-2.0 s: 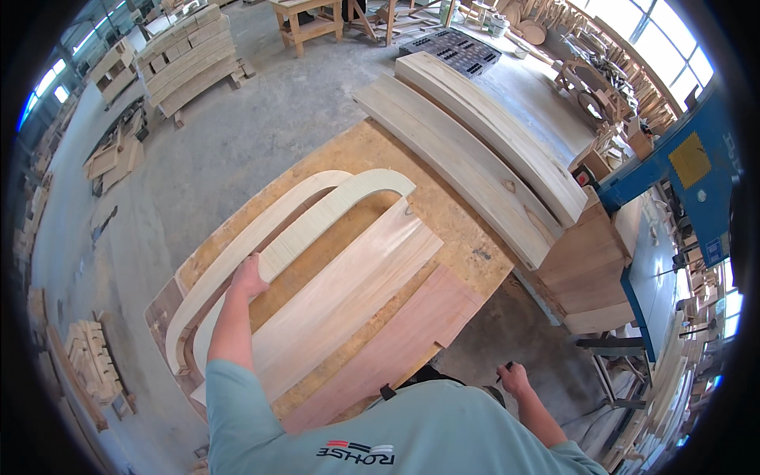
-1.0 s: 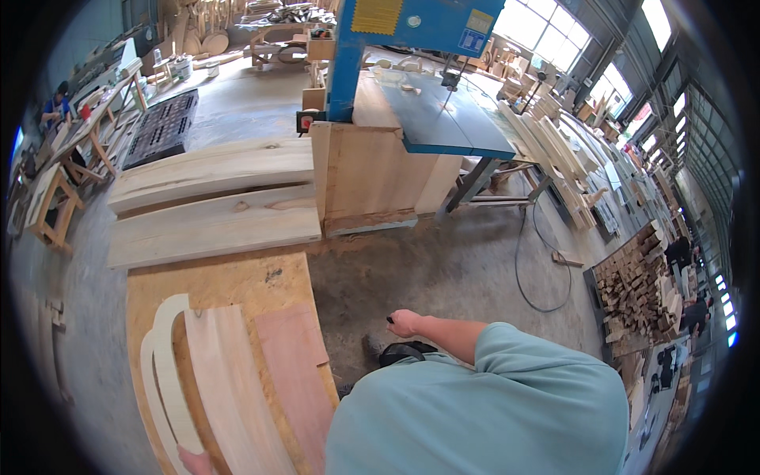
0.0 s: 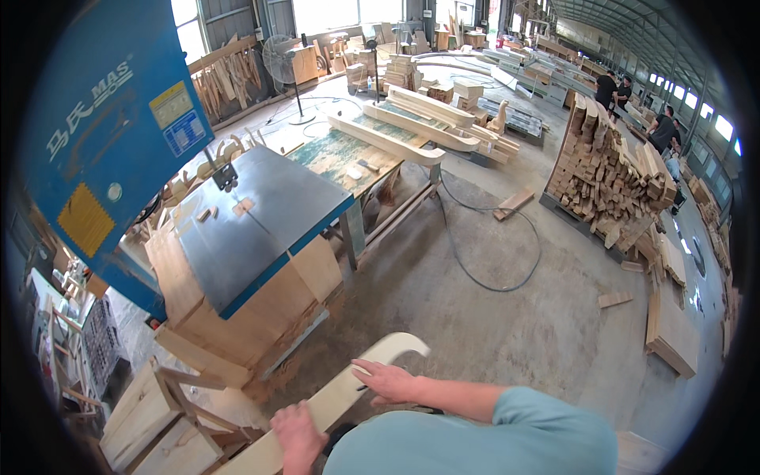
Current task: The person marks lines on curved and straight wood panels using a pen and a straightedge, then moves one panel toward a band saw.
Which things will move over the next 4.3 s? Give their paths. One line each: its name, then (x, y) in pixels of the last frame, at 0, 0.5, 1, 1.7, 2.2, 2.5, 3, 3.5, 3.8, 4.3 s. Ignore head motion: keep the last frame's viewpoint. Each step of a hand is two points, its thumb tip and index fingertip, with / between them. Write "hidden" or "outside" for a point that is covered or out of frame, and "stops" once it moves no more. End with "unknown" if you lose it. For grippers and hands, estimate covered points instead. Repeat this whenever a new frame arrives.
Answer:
pale curved flat wooden template: (321, 410) (399, 276) (436, 166) (391, 159) (391, 159) (391, 159) (391, 159) (391, 159) (391, 159) hidden
black pen: (362, 387) (467, 299) (467, 175) (415, 129) (421, 134) (420, 133) (447, 114) (443, 176) (439, 231) (434, 298)
wooden straightedge with writing: hidden hidden (416, 109) (416, 109) (416, 109) (413, 115) (438, 88) (401, 128) (393, 243) (423, 357)
left hand: (320, 433)/(305, 407) (440, 277)/(450, 264) (397, 215)/(395, 209) (382, 234)/(376, 235) (378, 209)/(373, 211) (379, 209)/(373, 212) (381, 235)/(374, 239) (389, 337)/(389, 342) (428, 370)/(433, 372) (487, 387)/(493, 384)
right hand: (377, 399)/(355, 372) (456, 313)/(467, 287) (458, 180)/(467, 176) (414, 128)/(415, 129) (427, 135)/(428, 136) (422, 138)/(424, 138) (440, 113)/(442, 119) (434, 178)/(430, 178) (437, 238)/(434, 238) (439, 307)/(436, 304)

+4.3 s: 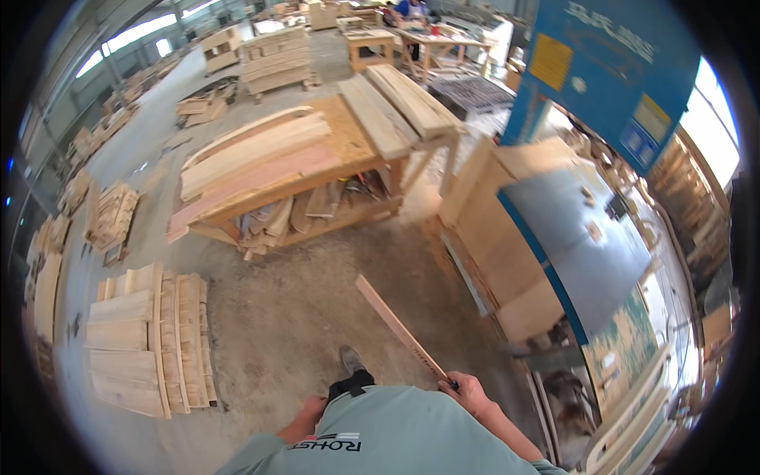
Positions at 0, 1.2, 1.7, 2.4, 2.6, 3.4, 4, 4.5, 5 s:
black pen: (452, 384) (326, 196) (321, 189) (330, 190) stops
wooden straightedge with writing: (404, 332) (297, 160) (299, 151) (313, 152) stops
left hand: (328, 398)/(326, 404) (248, 298)/(246, 301) (283, 181)/(282, 179) (317, 182)/(312, 165) stops
right hand: (441, 384)/(445, 385) (315, 195)/(318, 204) (313, 186)/(315, 196) (323, 187)/(325, 192) stops

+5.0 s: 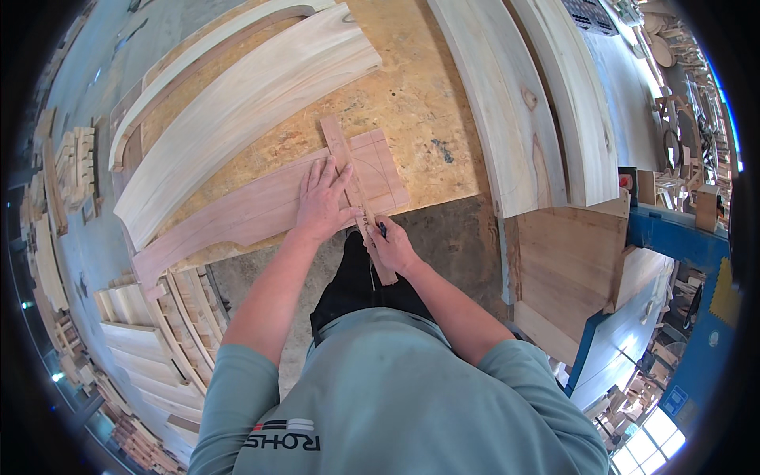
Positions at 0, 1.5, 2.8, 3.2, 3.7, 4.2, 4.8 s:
black pen: (381, 229) (377, 215) (381, 216) (411, 204) (408, 210) (397, 215) (398, 210)
right hand: (369, 229)/(373, 230) (369, 223)/(375, 231) (370, 222)/(370, 230) (397, 212)/(396, 226) (392, 207)/(390, 206) (385, 218)/(385, 213) (385, 212)/(384, 207)

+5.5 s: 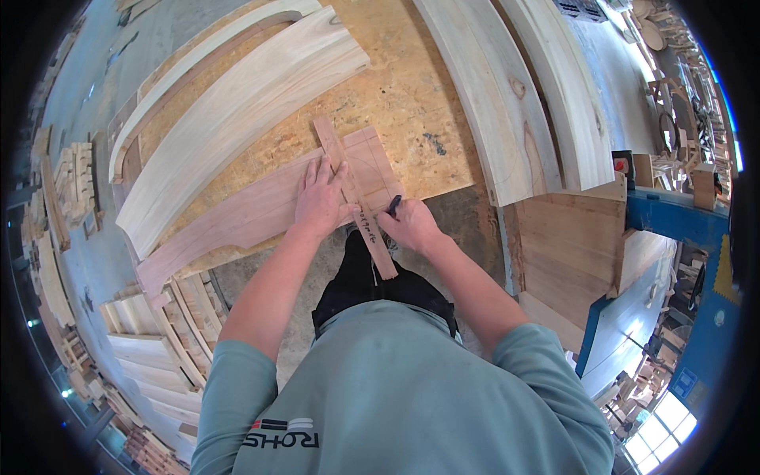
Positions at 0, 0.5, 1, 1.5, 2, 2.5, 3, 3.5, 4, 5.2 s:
black pen: (393, 207) (370, 235) (307, 269) (217, 296) (173, 275) (171, 265) stops
wooden straightedge with writing: (355, 198) (344, 211) (291, 246) (196, 291) (199, 304) (193, 305) stops
left hand: (353, 208)/(343, 164) (343, 219)/(333, 175) (296, 274)/(299, 266) (208, 311)/(212, 310) (206, 319)/(211, 315) (194, 310)/(202, 306) (187, 297)/(194, 296) stops
right hand: (384, 215)/(389, 219) (363, 243)/(371, 240) (306, 283)/(314, 273) (218, 309)/(225, 300) (177, 286)/(177, 274) (177, 280)/(170, 258) (179, 281)/(168, 255) stops

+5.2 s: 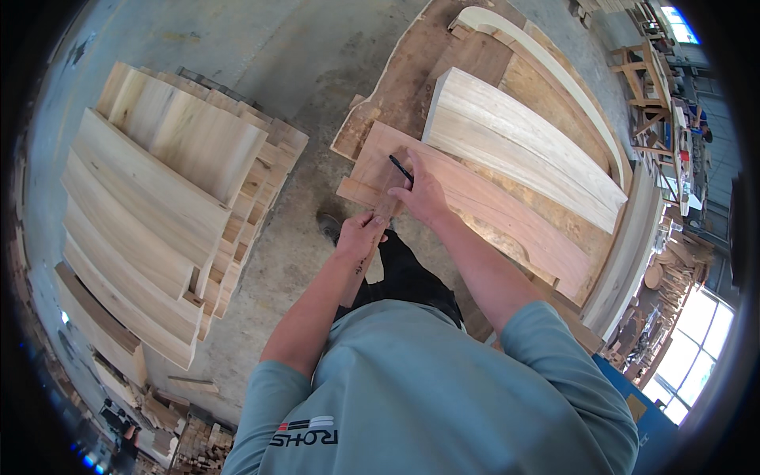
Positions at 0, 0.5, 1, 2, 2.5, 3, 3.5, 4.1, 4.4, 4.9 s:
black pen: (401, 169) (399, 169) (398, 168) (393, 168) (398, 177) (385, 190) (386, 191) (385, 191) (385, 191) (388, 182)
left hand: (382, 216)/(386, 220) (380, 216)/(385, 218) (380, 216)/(384, 220) (381, 183)/(346, 133) (383, 182)/(348, 131) (369, 180)/(350, 131) stops
right hand: (393, 193)/(410, 152) (391, 193)/(408, 151) (391, 193)/(410, 152) (388, 192)/(407, 148) (386, 189)/(388, 187) (380, 199)/(383, 194) (381, 200)/(378, 193) (376, 200)/(377, 194) (376, 200)/(377, 194) (382, 195)/(383, 190)

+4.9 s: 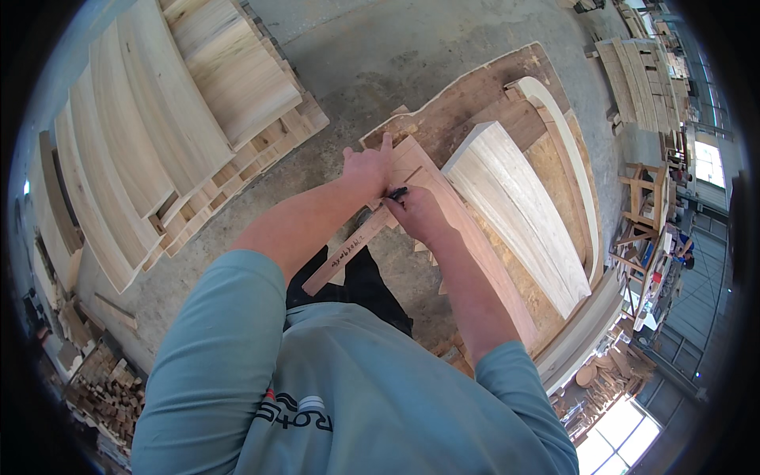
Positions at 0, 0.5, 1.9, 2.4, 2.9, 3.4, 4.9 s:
black pen: (397, 194) (393, 197) (385, 239) (383, 249) (438, 304) (426, 315) (482, 353)
wooden straightedge with writing: (365, 232) (364, 233) (361, 232) (382, 236) (447, 289) (433, 302) (487, 348)
left hand: (380, 183)/(383, 133) (381, 183)/(384, 134) (395, 199)/(382, 134) (385, 178)/(360, 132) (276, 259)/(266, 245) (356, 283)/(359, 257) (492, 344)/(506, 330)
right hand: (386, 203)/(388, 199) (383, 205)/(381, 196) (374, 243)/(379, 247) (366, 245)/(367, 250) (441, 286)/(439, 292) (429, 300)/(426, 303) (482, 352)/(477, 352)

